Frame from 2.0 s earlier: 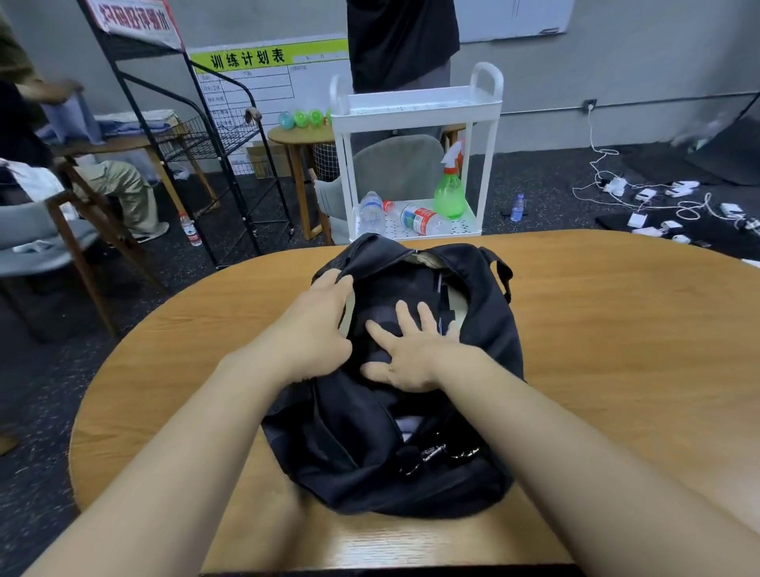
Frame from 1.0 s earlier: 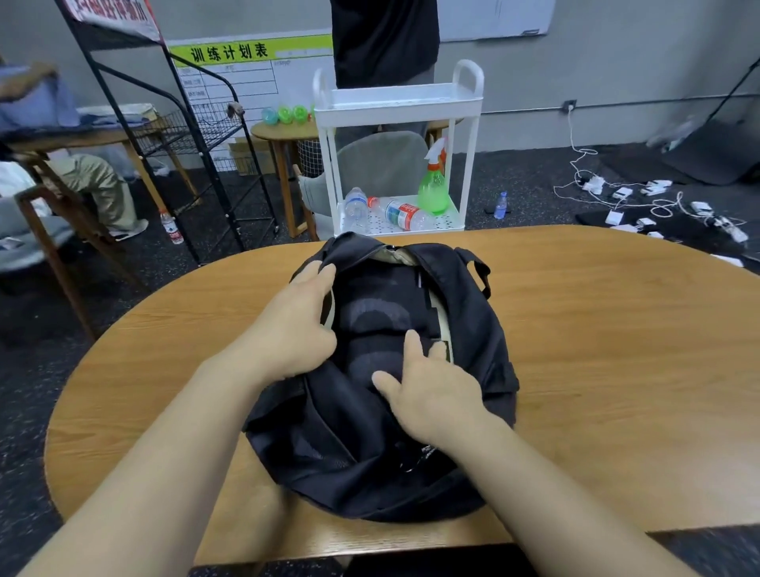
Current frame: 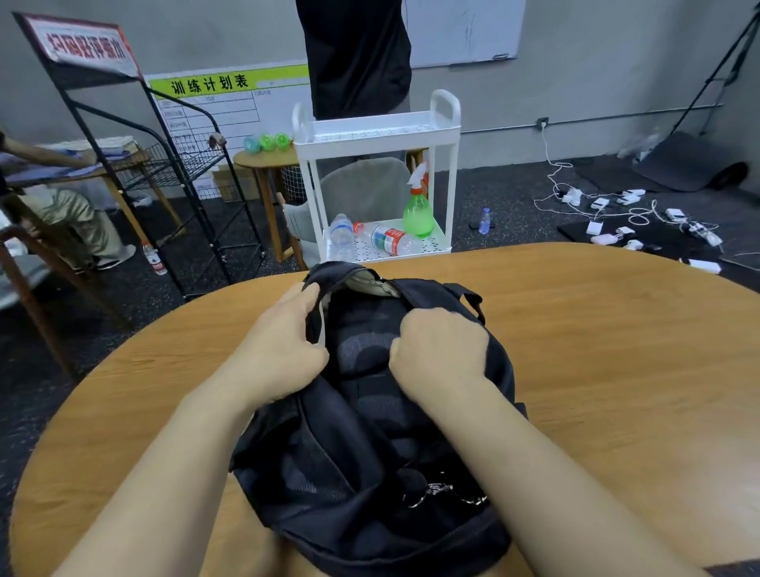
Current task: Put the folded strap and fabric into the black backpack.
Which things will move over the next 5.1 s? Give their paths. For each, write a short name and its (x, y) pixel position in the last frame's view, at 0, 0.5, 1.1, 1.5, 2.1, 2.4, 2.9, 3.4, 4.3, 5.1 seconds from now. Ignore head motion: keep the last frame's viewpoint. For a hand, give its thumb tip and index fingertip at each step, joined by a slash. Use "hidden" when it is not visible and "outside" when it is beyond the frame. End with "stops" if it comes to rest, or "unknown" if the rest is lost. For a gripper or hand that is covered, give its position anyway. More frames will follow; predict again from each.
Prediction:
black duffel bag with LOOK lettering: (378, 428) (379, 428) (383, 414) (404, 391) (391, 372) (391, 366) (381, 380) (406, 396) (448, 361) (413, 353)
left hand: (312, 342)/(326, 299) (316, 344)/(318, 276) (321, 341)/(315, 284) (361, 337)/(350, 280) (371, 264)/(386, 269) (351, 274)/(355, 271) (355, 262)/(373, 262) (344, 299)/(388, 303) (337, 280)/(346, 270) (318, 282)/(305, 259)
right hand: (398, 332)/(412, 342) (336, 374)/(359, 338) (466, 303)/(478, 330) (433, 272)/(449, 288) (396, 292)/(399, 273) (403, 291)/(390, 267) (414, 371)/(392, 369) (451, 360)/(472, 375) (560, 281)/(555, 282) (562, 255)/(554, 249)

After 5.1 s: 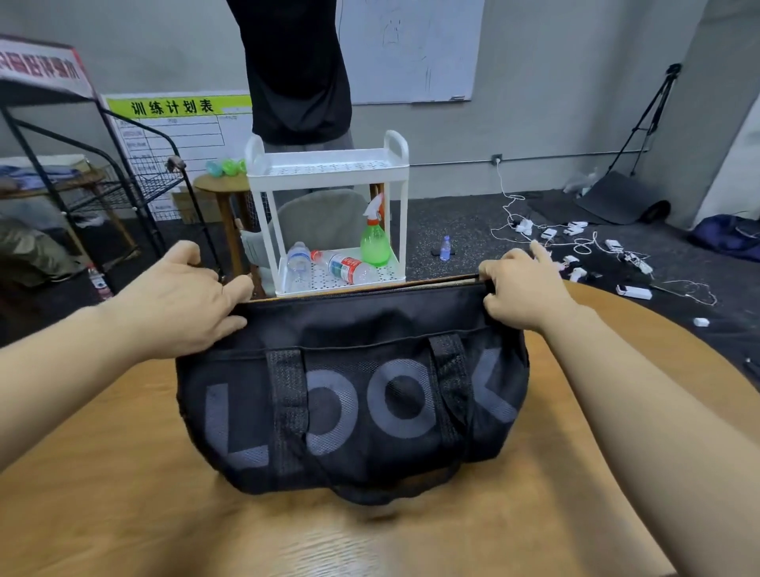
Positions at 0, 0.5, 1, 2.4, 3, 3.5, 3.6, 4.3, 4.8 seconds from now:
black duffel bag with LOOK lettering: (354, 387) (378, 392) (384, 396) (374, 395) (391, 408) (371, 412) (375, 413) (368, 407) (368, 415)
left hand: (257, 317)/(246, 293) (247, 335)/(233, 289) (233, 356)/(230, 329) (219, 339)/(207, 337) (275, 332)/(289, 316) (255, 331)/(265, 335) (278, 335)/(287, 322) (361, 318)/(361, 319) (286, 345)/(277, 333)
right hand: (494, 289)/(487, 283) (475, 305)/(466, 285) (291, 340)/(294, 290) (228, 313)/(228, 308) (304, 320)/(305, 322) (435, 297)/(434, 296) (438, 299)/(438, 299) (497, 284)/(494, 280) (418, 332)/(434, 314)

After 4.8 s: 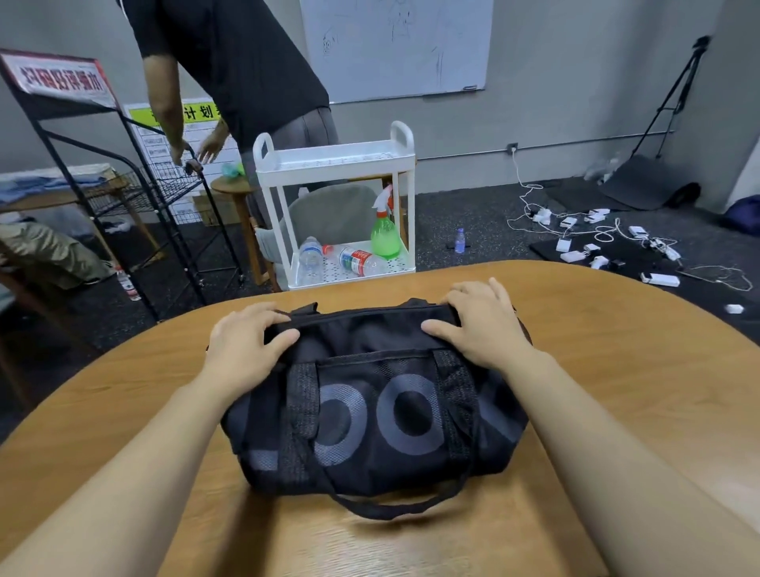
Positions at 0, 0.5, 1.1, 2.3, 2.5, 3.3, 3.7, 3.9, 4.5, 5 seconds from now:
black duffel bag with LOOK lettering: (374, 399) (374, 403) (380, 411) (384, 309) (371, 282) (329, 67) (311, 1) (307, 4) (320, 93) (315, 91)
left hand: (293, 332)/(285, 321) (294, 328)/(278, 345) (307, 317)/(278, 349) (327, 256)/(297, 271) (321, 228)/(291, 241) outside/(219, 10) outside outside (275, 20)/(252, 35) (301, 101)/(293, 90)
right hand: (421, 317)/(439, 300) (407, 314)/(445, 322) (408, 313)/(456, 328) (410, 243)/(458, 255) (403, 214)/(445, 241) outside outside outside (344, 20)/(373, 44) (329, 42)/(355, 34)

